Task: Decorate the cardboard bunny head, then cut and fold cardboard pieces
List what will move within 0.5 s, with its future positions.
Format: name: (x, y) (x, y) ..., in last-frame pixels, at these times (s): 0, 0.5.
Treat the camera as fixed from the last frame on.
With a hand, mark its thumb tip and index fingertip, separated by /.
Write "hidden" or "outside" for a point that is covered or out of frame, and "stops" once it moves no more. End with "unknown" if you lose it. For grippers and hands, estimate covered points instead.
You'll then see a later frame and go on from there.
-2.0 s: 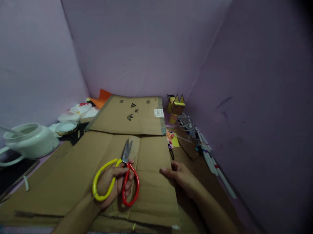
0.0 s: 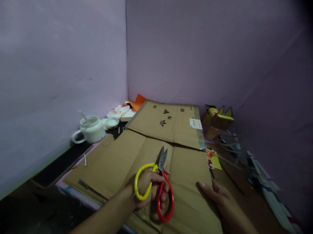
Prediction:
right hand: (197, 181)/(192, 176) (194, 171)/(195, 164)

